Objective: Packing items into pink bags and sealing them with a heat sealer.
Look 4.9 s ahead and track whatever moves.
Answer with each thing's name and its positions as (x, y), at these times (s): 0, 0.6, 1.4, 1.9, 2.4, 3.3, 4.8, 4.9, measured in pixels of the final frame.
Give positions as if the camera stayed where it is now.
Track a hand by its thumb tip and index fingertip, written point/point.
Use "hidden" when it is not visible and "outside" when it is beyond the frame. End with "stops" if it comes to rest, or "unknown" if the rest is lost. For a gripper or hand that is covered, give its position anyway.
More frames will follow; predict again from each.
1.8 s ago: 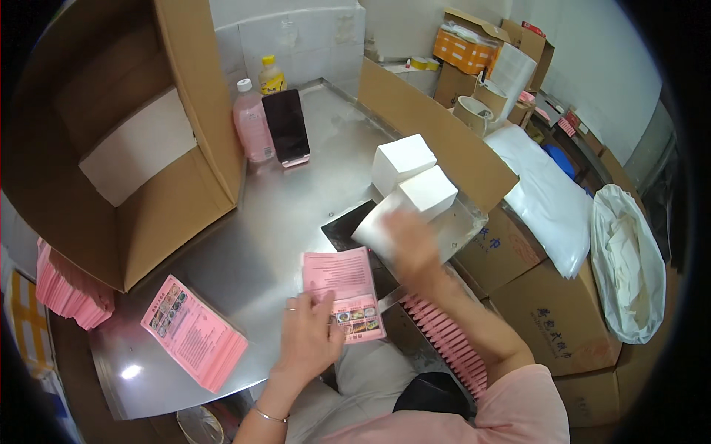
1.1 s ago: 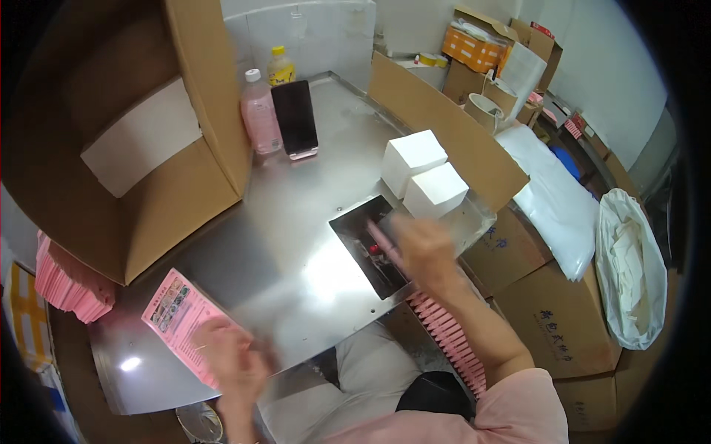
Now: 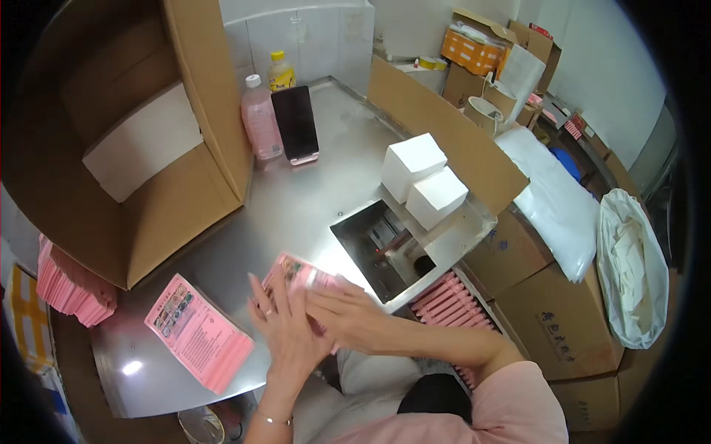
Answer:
pink printed bag: (306, 291) (330, 290) (331, 284) (379, 240) (407, 259) hidden hidden hidden
pink printed bag: (196, 331) (196, 331) (196, 331) (196, 331) (309, 295) (309, 293) (406, 265) (406, 265)
pink printed bag: hidden hidden hidden hidden (197, 331) (197, 331) (322, 291) (335, 293)
white folded tissue bundle: (440, 188) (439, 187) (339, 307) hidden hidden hidden hidden hidden
white folded tissue bundle: hidden hidden (433, 191) (433, 191) (438, 187) (304, 305) hidden hidden
left hand: (331, 321)/(304, 285) (339, 315)/(319, 295) (339, 327)/(330, 282) (230, 353)/(223, 341) (305, 326)/(306, 311) (325, 314)/(301, 291) (316, 326)/(308, 309) (325, 325)/(315, 305)
right hand: (332, 307)/(321, 284) (430, 203)/(430, 194) (345, 321)/(333, 311) (395, 236)/(397, 227) (434, 203)/(432, 190) (424, 210)/(428, 204) (428, 213)/(427, 195) (416, 228)/(414, 208)

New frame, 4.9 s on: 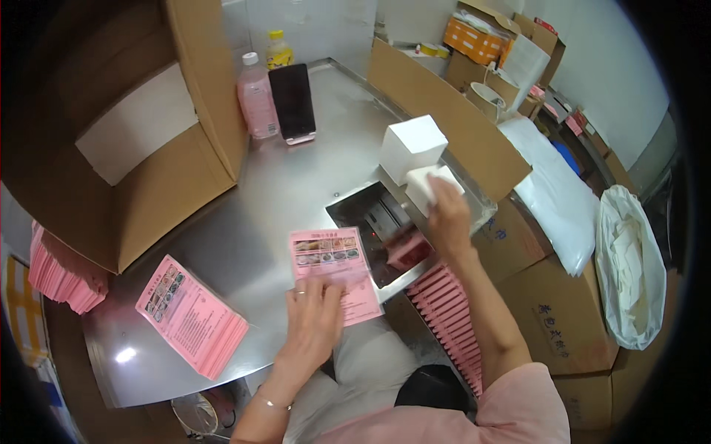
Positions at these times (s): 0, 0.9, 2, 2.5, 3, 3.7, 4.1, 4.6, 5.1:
pink printed bag: (334, 275) (307, 271) (329, 237) (389, 217) (389, 217) hidden hidden hidden hidden
pink printed bag: (189, 314) (189, 314) (189, 314) (191, 312) (324, 271) (306, 270) (340, 280) (365, 229) (402, 233)
pink printed bag: hidden hidden hidden hidden (192, 314) (192, 314) (192, 314) (192, 314) (168, 301)
white folded tissue bundle: hidden hidden (443, 189) (443, 182) (339, 276) hidden hidden hidden hidden
white folded tissue bundle: hidden hidden hidden hidden (438, 193) (437, 194) (374, 238) hidden hidden
left hand: (323, 308)/(314, 287) (325, 291)/(300, 269) (334, 305)/(316, 254) (187, 335)/(178, 318) (335, 315)/(332, 280) (327, 290)/(296, 264) (336, 309)/(327, 276) (293, 327)/(292, 299) (180, 327)/(177, 317)
right hand: (419, 212)/(417, 192) (424, 201)/(428, 196) (331, 252)/(331, 240) (426, 203)/(431, 193) (367, 284)/(354, 265) (425, 207)/(430, 200) (385, 273)/(374, 251) (359, 250)/(364, 243) (431, 207)/(432, 201)

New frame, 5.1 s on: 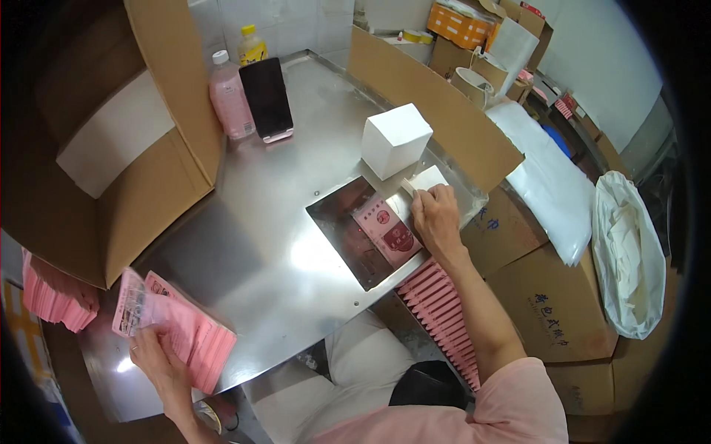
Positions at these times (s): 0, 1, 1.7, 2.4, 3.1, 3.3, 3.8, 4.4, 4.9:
pink printed bag: (153, 316) (282, 272) (305, 276) (317, 274) (387, 227) (387, 227) hidden hidden hidden
pink printed bag: (200, 333) (200, 333) (200, 333) (200, 333) (200, 333) (184, 320) (247, 292) (288, 283) (308, 287)
white folded tissue bundle: (424, 184) (281, 269) hidden hidden hidden hidden hidden hidden hidden
white folded tissue bundle: hidden (421, 195) (394, 127) (319, 289) hidden hidden hidden hidden hidden
white folded tissue bundle: hidden hidden hidden (393, 128) (393, 128) (397, 132) (422, 150) (418, 154) (420, 157)
tall stack of white tissues: (396, 141) (396, 141) (396, 141) (396, 141) (396, 141) (398, 148) (427, 160) (413, 175) (413, 175)
left hand: (168, 341)/(164, 331) (317, 310)/(287, 279) (321, 293)/(295, 283) (310, 316)/(296, 274) (222, 355)/(220, 343) (176, 341)/(168, 332) (253, 305)/(240, 297) (298, 303)/(290, 304) (320, 303)/(311, 302)
right hand: (416, 201)/(418, 195) (395, 225)/(405, 205) (390, 140)/(387, 128) (344, 286)/(327, 273) (363, 191)/(371, 173) (378, 163)/(391, 131) (383, 169)/(393, 168) (408, 166)/(409, 163) (418, 171)/(416, 159)

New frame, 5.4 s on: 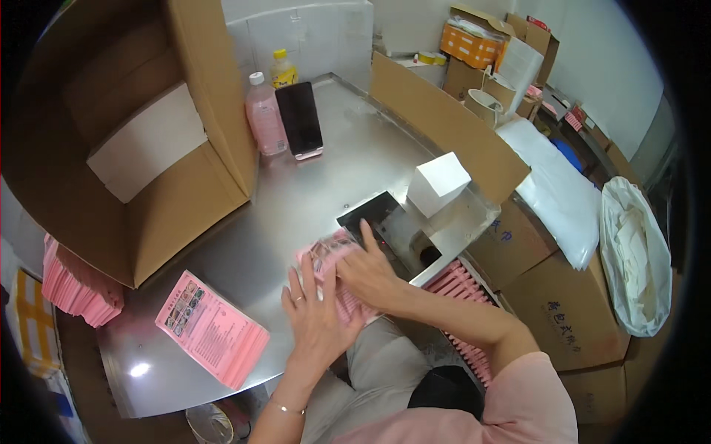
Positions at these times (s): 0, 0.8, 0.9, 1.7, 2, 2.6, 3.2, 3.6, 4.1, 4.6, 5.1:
pink printed bag: (337, 273) (343, 288) (349, 294) (392, 226) (409, 243) hidden hidden hidden hidden hidden hidden
pink printed bag: (211, 327) (211, 327) (211, 327) (211, 327) (211, 327) (207, 324) (339, 265) (325, 277) (344, 276) (376, 242) (408, 246)
pink printed bag: hidden hidden hidden hidden hidden hidden (211, 326) (211, 326) (211, 326) (211, 326) (230, 299)
white folded tissue bundle: (443, 174) (442, 173) (397, 209) hidden hidden hidden hidden hidden hidden hidden hidden
white folded tissue bundle: hidden hidden hidden hidden hidden hidden (438, 179) (436, 182) (347, 306) hidden hidden
left hand: (351, 313)/(326, 272) (347, 314)/(329, 291) (350, 321)/(338, 293) (231, 402)/(189, 380) (171, 396)/(140, 389) (202, 334)/(199, 328) (360, 306)/(325, 265) (343, 296)/(317, 276) (346, 313)/(330, 276) (304, 345)/(304, 333) (246, 328)/(241, 313)
right hand: (342, 287)/(334, 268) (436, 195)/(431, 175) (409, 237)/(401, 213) (401, 235)/(396, 224) (428, 192)/(435, 175) (433, 187)/(431, 176) (336, 295)/(323, 277) (425, 195)/(429, 185) (367, 308)/(353, 294) (392, 253)/(389, 247) (433, 193)/(429, 180)

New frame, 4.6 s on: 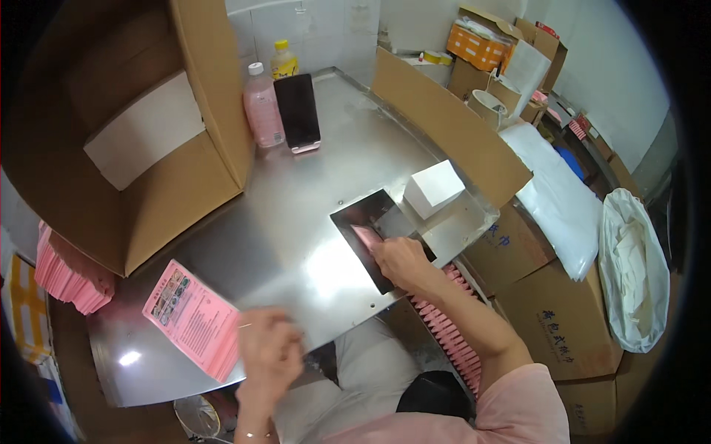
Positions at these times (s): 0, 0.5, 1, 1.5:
pink printed bag: (369, 240) (402, 246) hidden hidden
pink printed bag: (194, 317) (215, 292) (334, 254) (313, 277)
left hand: (288, 343)/(288, 331) (230, 322)/(226, 307) (352, 310)/(321, 261) (335, 298)/(307, 278)
right hand: (384, 252)/(381, 246) (430, 193)/(426, 179) (327, 288)/(318, 265) (421, 196)/(424, 190)

